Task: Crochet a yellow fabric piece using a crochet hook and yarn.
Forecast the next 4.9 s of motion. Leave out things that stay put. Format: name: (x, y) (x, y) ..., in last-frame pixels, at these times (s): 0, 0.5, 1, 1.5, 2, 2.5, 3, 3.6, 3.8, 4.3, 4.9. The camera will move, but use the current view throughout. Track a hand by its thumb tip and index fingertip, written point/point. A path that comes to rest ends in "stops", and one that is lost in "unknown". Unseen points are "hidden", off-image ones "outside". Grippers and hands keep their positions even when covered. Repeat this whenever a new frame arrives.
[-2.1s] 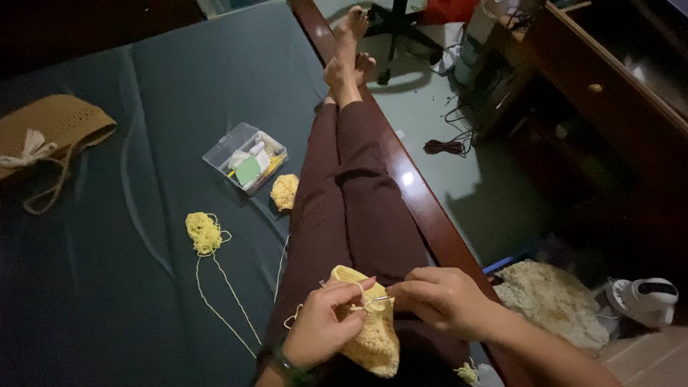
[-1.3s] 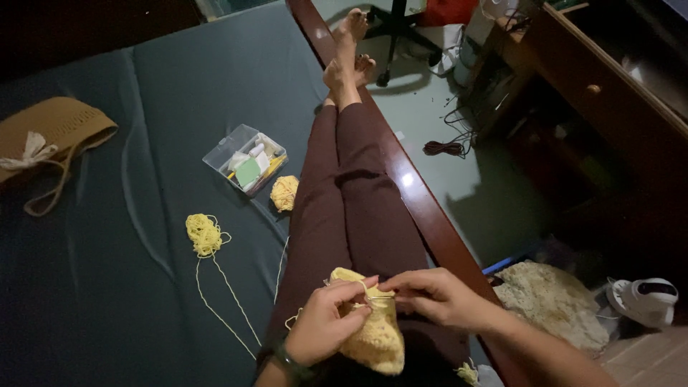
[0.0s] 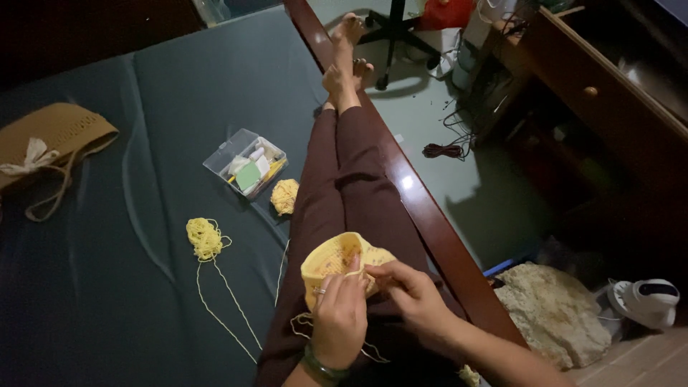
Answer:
yellow crocheted fabric piece: (342, 264) (361, 303) (368, 307) (341, 288) (356, 329) (370, 303) (362, 296) (347, 270) (369, 282) (361, 304) (360, 294)
crochet hook with yellow handle: (375, 275) (385, 284) (375, 287) (377, 283) (382, 291) (373, 293) (374, 293) (374, 280) (375, 284) (384, 293) (377, 290)
left hand: (362, 280)/(363, 265) (354, 289)/(358, 266) (359, 300)/(366, 293) (369, 291)/(368, 280) (352, 305)/(362, 273) (358, 302)/(368, 273) (357, 300)/(362, 290) (359, 289)/(361, 265) (362, 290)/(364, 282) (352, 302)/(359, 298) (366, 297)/(368, 271)
right hand: (385, 282)/(367, 272) (383, 297)/(367, 280) (400, 296)/(366, 284) (382, 291)/(372, 282) (394, 289)/(378, 288) (405, 304)/(363, 292) (400, 292)/(374, 290) (388, 291)/(369, 280) (379, 293)/(370, 281) (396, 303)/(383, 291) (406, 306)/(368, 290)

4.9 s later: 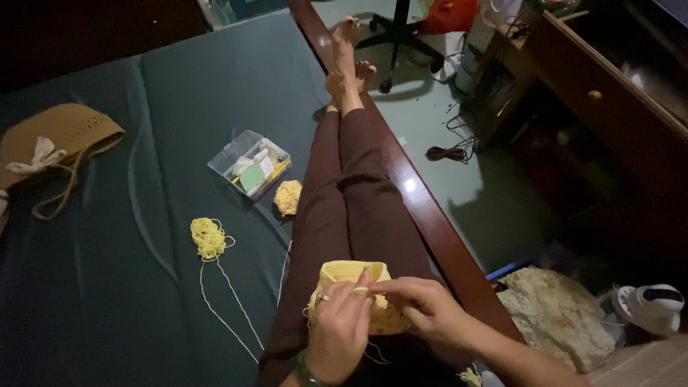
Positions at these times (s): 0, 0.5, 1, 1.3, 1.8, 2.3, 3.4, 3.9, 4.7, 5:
yellow crocheted fabric piece: (363, 295) (372, 325) (357, 337) (369, 330) (374, 265) (375, 261) (386, 264) (390, 270) (383, 280) (383, 272)
crochet hook with yellow handle: (380, 290) (386, 292) (390, 302) (397, 301) (403, 292) (411, 264) (413, 289) (409, 297) (404, 269) (402, 247)
left hand: (369, 297)/(371, 271) (365, 301)/(361, 269) (355, 318)/(368, 305) (363, 311)/(373, 305) (381, 306)/(389, 295) (333, 300)/(324, 287) (389, 310)/(373, 266) (393, 257)/(394, 239) (389, 262)/(397, 245) (380, 256)/(380, 233)
right hand: (409, 307)/(371, 291) (400, 300)/(383, 291) (391, 310)/(390, 300) (399, 298)/(400, 301) (399, 291)/(390, 282) (402, 270)/(403, 256) (406, 288)/(410, 274) (404, 285)/(406, 274) (400, 275)/(402, 266) (397, 260)/(391, 245)

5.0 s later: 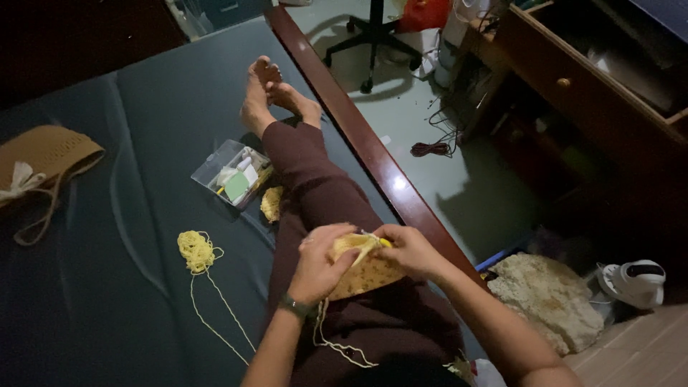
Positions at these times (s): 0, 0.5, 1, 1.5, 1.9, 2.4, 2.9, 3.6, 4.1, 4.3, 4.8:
yellow crocheted fabric piece: (363, 268) (326, 234) (351, 246) (352, 259) (356, 263) (356, 265) (352, 264) (351, 267) (361, 268) (361, 268) (355, 271)
crochet hook with yellow handle: (382, 241) (372, 221) (386, 221) (378, 236) (381, 246) (381, 257) (378, 252) (366, 225) (367, 225) (368, 225) (383, 253)
left hand: (358, 252)/(356, 228) (362, 264)/(360, 254) (364, 292)/(359, 270) (341, 279)/(320, 251) (356, 285)/(346, 272) (363, 291)/(350, 272) (355, 287)/(351, 276) (320, 252)/(321, 258) (328, 256)/(324, 255) (329, 268)/(329, 243) (343, 279)/(334, 276)
right hand: (377, 254)/(371, 240) (357, 229)/(360, 226) (374, 236)/(376, 239) (370, 249)/(363, 243) (372, 259)/(365, 250) (372, 271)/(374, 257) (369, 270)/(378, 257) (351, 240)/(353, 234) (357, 243)/(364, 241) (361, 240)/(367, 238) (386, 263)/(377, 257)

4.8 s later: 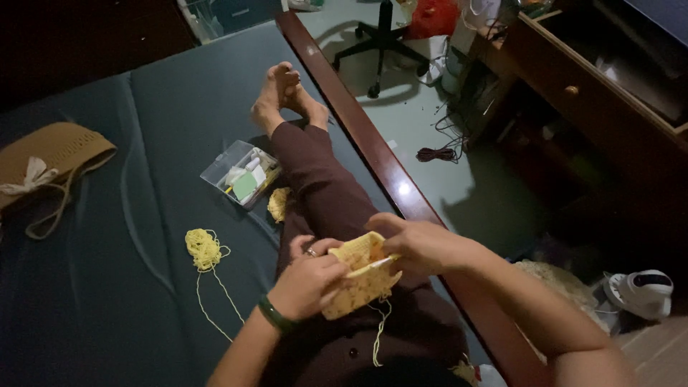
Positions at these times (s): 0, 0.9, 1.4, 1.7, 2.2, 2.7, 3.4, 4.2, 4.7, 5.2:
yellow crocheted fabric piece: (362, 275) (346, 272) (363, 251) (363, 252) (358, 260) (361, 259) (261, 111) (361, 299) (372, 297) (368, 288)
crochet hook with yellow handle: (391, 258) (382, 233) (390, 228) (394, 227) (390, 232) (391, 230) (307, 79) (377, 273) (376, 270) (373, 264)
left hand: (350, 283)/(341, 280) (321, 241)/(313, 248) (353, 254)/(333, 234) (397, 294)/(392, 263) (418, 323)/(420, 295) (334, 345)/(343, 332) (22, 197)/(42, 194) (307, 308)/(298, 296) (354, 283)/(353, 286) (330, 303)/(337, 293)
right hand: (394, 267)/(385, 261) (371, 256)/(374, 244) (398, 248)/(381, 229) (392, 242)/(383, 228) (391, 238)/(385, 226) (384, 241)/(384, 236) (293, 93)/(299, 80) (370, 290)/(367, 281) (374, 280)/(374, 276) (370, 274)/(369, 264)

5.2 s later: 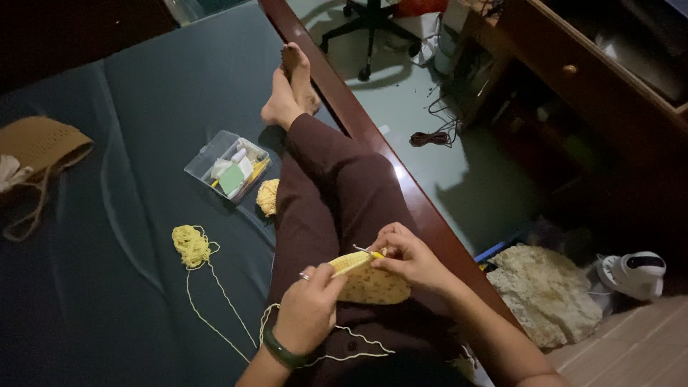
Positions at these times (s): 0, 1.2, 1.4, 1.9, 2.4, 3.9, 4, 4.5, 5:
yellow crocheted fabric piece: (370, 278) (359, 267) (359, 278) (340, 275) (317, 261) (336, 260) (340, 260) (344, 292) (340, 313)
crochet hook with yellow handle: (374, 254) (374, 265) (371, 271) (380, 269) (361, 265) (368, 265) (374, 271) (371, 276) (373, 294)
left hand: (332, 294)/(339, 284) (359, 279)/(346, 229) (357, 285)/(346, 232) (346, 280)/(338, 236) (347, 265)/(338, 247) (356, 274)/(353, 249) (362, 278)/(349, 249) (349, 293)/(345, 247) (337, 317)/(359, 276)
right hand: (371, 265)/(370, 254) (391, 271)/(370, 259) (390, 279)/(368, 269) (394, 273)/(361, 271) (385, 278)/(352, 257) (380, 280)/(363, 262) (381, 284)/(370, 264) (396, 271)/(371, 274) (392, 283)/(374, 290)

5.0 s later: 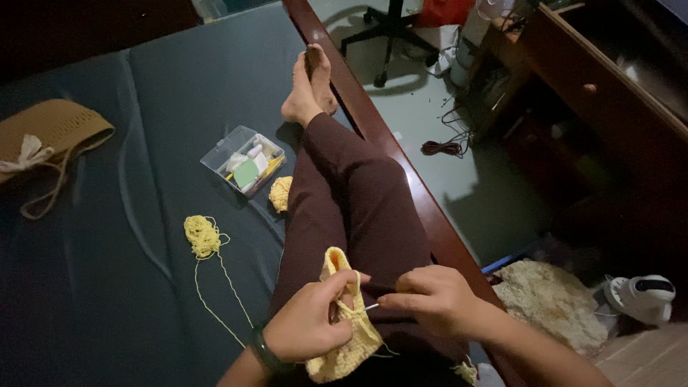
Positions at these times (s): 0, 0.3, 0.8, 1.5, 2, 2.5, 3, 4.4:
yellow crocheted fabric piece: (347, 320) (353, 324) (355, 323) (357, 307) (343, 296) (350, 264) (353, 283) (354, 311)
crochet hook with yellow handle: (382, 303) (383, 304) (390, 301) (371, 292) (366, 290) (366, 275) (380, 283) (375, 289)
left hand: (345, 324)/(369, 284) (346, 320)/(372, 285) (351, 318)/(371, 283) (350, 298)/(357, 264) (344, 296)/(349, 260) (354, 280)/(339, 259) (353, 293)/(341, 255) (345, 302)/(355, 288)
right hand: (401, 294)/(383, 300) (404, 302)/(383, 301) (396, 305)/(383, 301) (400, 302)/(364, 291) (386, 309)/(361, 288) (369, 287)/(361, 270) (378, 293)/(368, 280) (384, 296)/(376, 284)

